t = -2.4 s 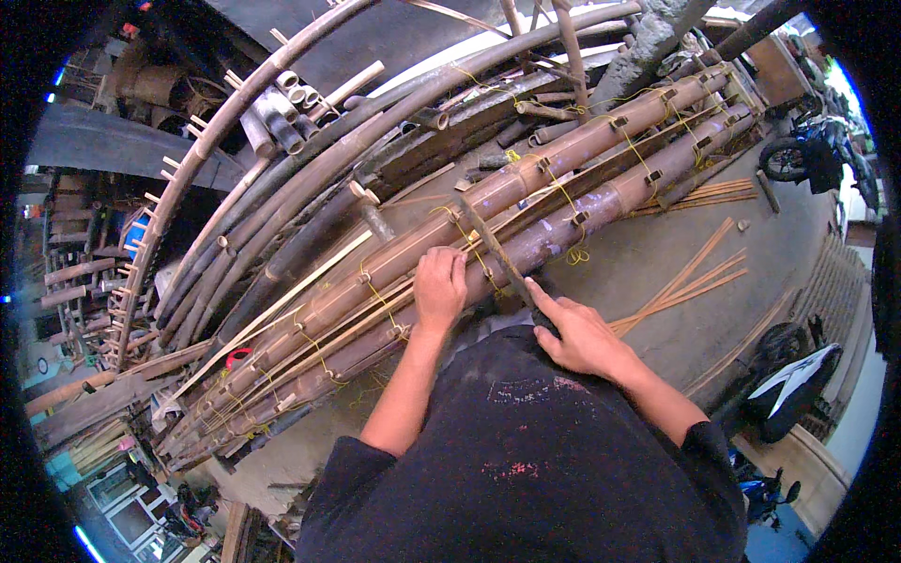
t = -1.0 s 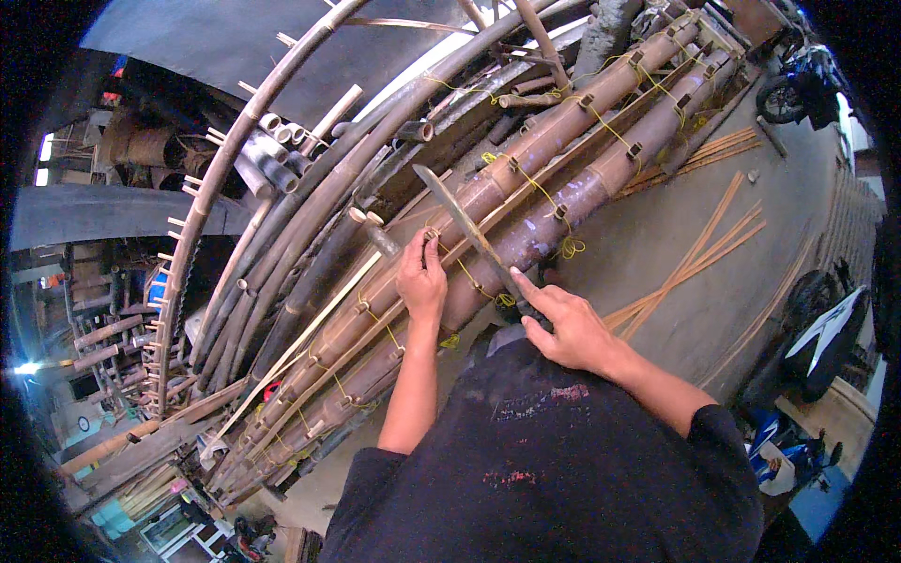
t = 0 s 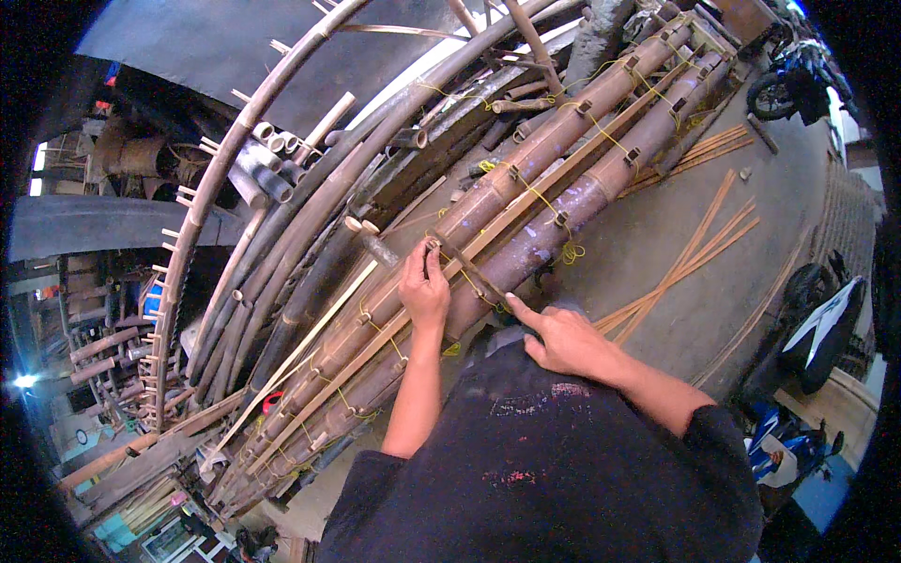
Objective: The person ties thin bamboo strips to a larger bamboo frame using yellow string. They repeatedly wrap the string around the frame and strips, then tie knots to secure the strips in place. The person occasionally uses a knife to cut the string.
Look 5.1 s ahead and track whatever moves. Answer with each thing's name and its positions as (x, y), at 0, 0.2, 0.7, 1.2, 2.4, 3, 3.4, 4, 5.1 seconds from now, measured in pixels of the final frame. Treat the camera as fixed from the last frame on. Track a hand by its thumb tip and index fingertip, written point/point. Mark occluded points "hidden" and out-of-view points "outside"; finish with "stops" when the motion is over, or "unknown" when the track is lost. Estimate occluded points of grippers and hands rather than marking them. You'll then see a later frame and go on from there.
long machete knife: (483, 281) (483, 230) (483, 266) (477, 181) (436, 288) (435, 286) (447, 274) (500, 250) (519, 228)
short piece of yellow string: hidden hidden hidden hidden (396, 175) (395, 171) (393, 167) (379, 212) (419, 230)
left hand: (432, 253)/(427, 239) (432, 253)/(427, 240) (435, 251)/(427, 240) (430, 251)/(426, 242) (383, 163)/(380, 159) (384, 164)/(381, 161) (384, 164)/(379, 162) (430, 230)/(435, 200) (424, 239)/(427, 216)
right hand: (531, 335)/(516, 286) (528, 327)/(516, 272) (538, 331)/(528, 273) (536, 257)/(526, 218) (482, 379)/(477, 343) (479, 368)/(473, 331) (491, 363)/(489, 327) (500, 351)/(517, 318) (534, 324)/(550, 300)

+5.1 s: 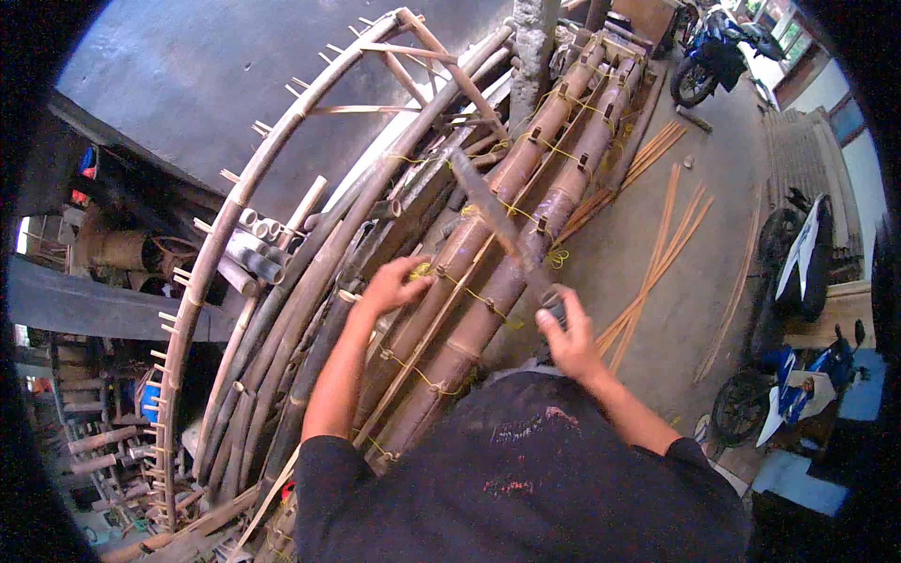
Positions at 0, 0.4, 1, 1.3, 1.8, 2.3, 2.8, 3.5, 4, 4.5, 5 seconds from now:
long machete knife: (510, 236) (627, 233) (685, 128) (687, 91) (598, 43) (575, 48) hidden hidden hidden hidden hidden
short piece of yellow string: (420, 270) (344, 250) hidden hidden hidden hidden hidden hidden hidden hidden hidden
yellow binding string: hidden hidden hidden hidden hidden (526, 212) (526, 212) (505, 220) (534, 188) (554, 238) (545, 237)
left hand: (425, 277)/(423, 258) (354, 242)/(340, 231) (492, 109)/(481, 102) (545, 68)/(538, 64) (554, 75)/(542, 78) (606, 124)/(593, 129) (586, 129)/(569, 132) (462, 202)/(458, 213) (549, 204)/(550, 206) (601, 228)/(599, 228) (591, 242)/(587, 246)
right hand: (544, 313)/(551, 292) (646, 277)/(641, 269) (692, 160)/(692, 157) (697, 113)/(696, 114) (604, 47)/(603, 48) (579, 57)/(579, 53) (634, 18)/(630, 18) (542, 240)/(539, 230) (474, 166)/(477, 177) (432, 199)/(438, 199) (448, 170)/(452, 172)

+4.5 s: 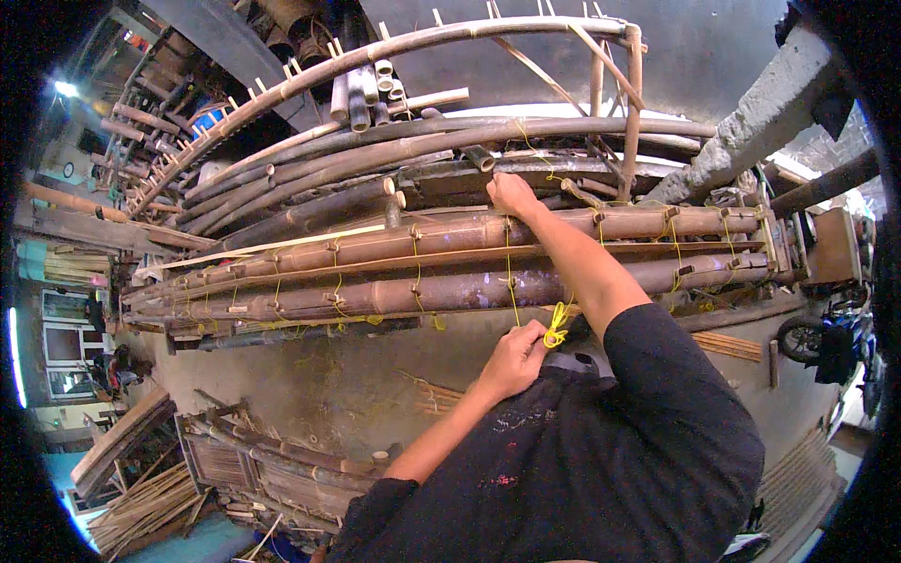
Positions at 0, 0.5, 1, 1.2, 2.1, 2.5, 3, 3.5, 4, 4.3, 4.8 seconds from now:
yellow binding string: (515, 303) (512, 295) hidden hidden (511, 254) stops
yellow binding string: (601, 229) (603, 239) (604, 248) (602, 234) (606, 294) (604, 251) stops
yellow binding string: (677, 249) (677, 249) (677, 249) (677, 249) (677, 249) (677, 249) (685, 240) (685, 246) (706, 278) (666, 264) (636, 257)
left hand: (545, 338)/(545, 335) (541, 339)/(536, 338) (588, 215)/(575, 223) (591, 201)/(582, 211) (637, 357)/(634, 360) (619, 323)/(614, 321) (666, 181)/(665, 191) (739, 294)/(736, 297) (740, 364)/(737, 364) (667, 363)/(661, 359) (652, 344)/(645, 342)
right hand: (489, 183)/(498, 189) (521, 176)/(527, 180) (613, 288)/(621, 281) (618, 281)/(609, 277) (587, 185)/(599, 180) (675, 266)/(693, 253) (705, 259)/(694, 259) (622, 179)/(621, 183) (696, 230)/(708, 208) (683, 300)/(681, 284) (690, 421)/(690, 428)

